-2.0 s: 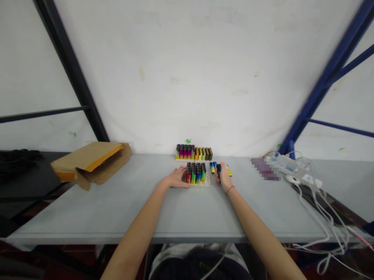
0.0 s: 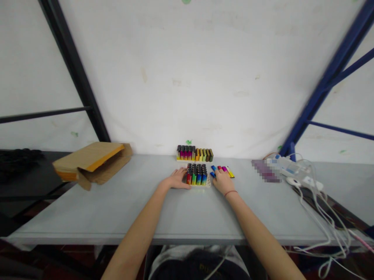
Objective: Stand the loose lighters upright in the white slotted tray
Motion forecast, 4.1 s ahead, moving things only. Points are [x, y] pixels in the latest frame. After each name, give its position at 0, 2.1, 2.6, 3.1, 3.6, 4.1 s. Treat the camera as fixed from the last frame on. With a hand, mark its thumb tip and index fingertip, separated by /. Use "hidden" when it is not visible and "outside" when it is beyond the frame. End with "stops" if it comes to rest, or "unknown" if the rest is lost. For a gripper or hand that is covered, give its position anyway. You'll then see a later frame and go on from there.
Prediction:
blue gradient lighter: [213, 175] hidden [221, 169] [209, 170] stops

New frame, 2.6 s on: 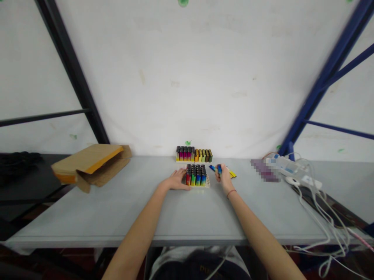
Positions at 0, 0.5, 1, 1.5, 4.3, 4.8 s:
blue gradient lighter: [220, 170] [209, 170] stops
right hand: [221, 163]/[217, 169] [211, 170]/[209, 165] [211, 172]/[207, 166] [215, 173]/[215, 174] unknown

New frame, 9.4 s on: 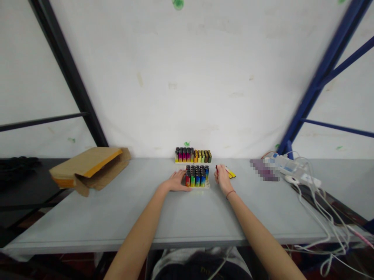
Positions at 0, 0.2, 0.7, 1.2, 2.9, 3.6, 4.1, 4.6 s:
magenta and yellow lighter: [226, 171] [226, 171] [226, 171] [224, 170] hidden [223, 172] [215, 172] [208, 178]

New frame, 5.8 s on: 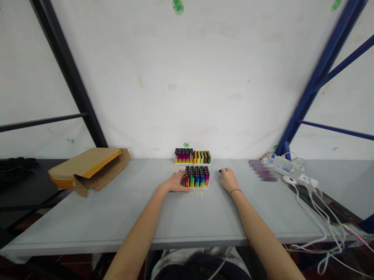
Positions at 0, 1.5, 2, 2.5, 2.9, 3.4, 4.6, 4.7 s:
white slotted lighter tray: [197, 179] [197, 179] [197, 179] [197, 179] [197, 179] [197, 177] [162, 165] [160, 164]
yellow lighter: [221, 171] hidden hidden [221, 174] [213, 177] [208, 178] hidden hidden

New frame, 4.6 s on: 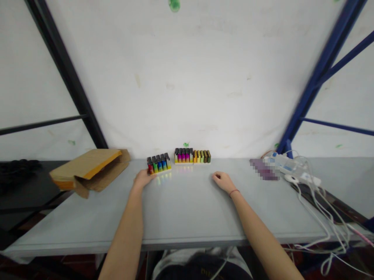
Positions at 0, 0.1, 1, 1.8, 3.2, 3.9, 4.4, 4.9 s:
white slotted lighter tray: [162, 165] [160, 164] hidden [164, 158] [165, 158] [163, 160] [166, 168] [170, 176]
right hand: [214, 176]/[213, 180] [214, 176]/[213, 180] [212, 177]/[211, 179] [209, 180]/[209, 174] [209, 180]/[209, 174] [209, 180]/[209, 175] [209, 180]/[209, 175] [202, 183]/[204, 174]

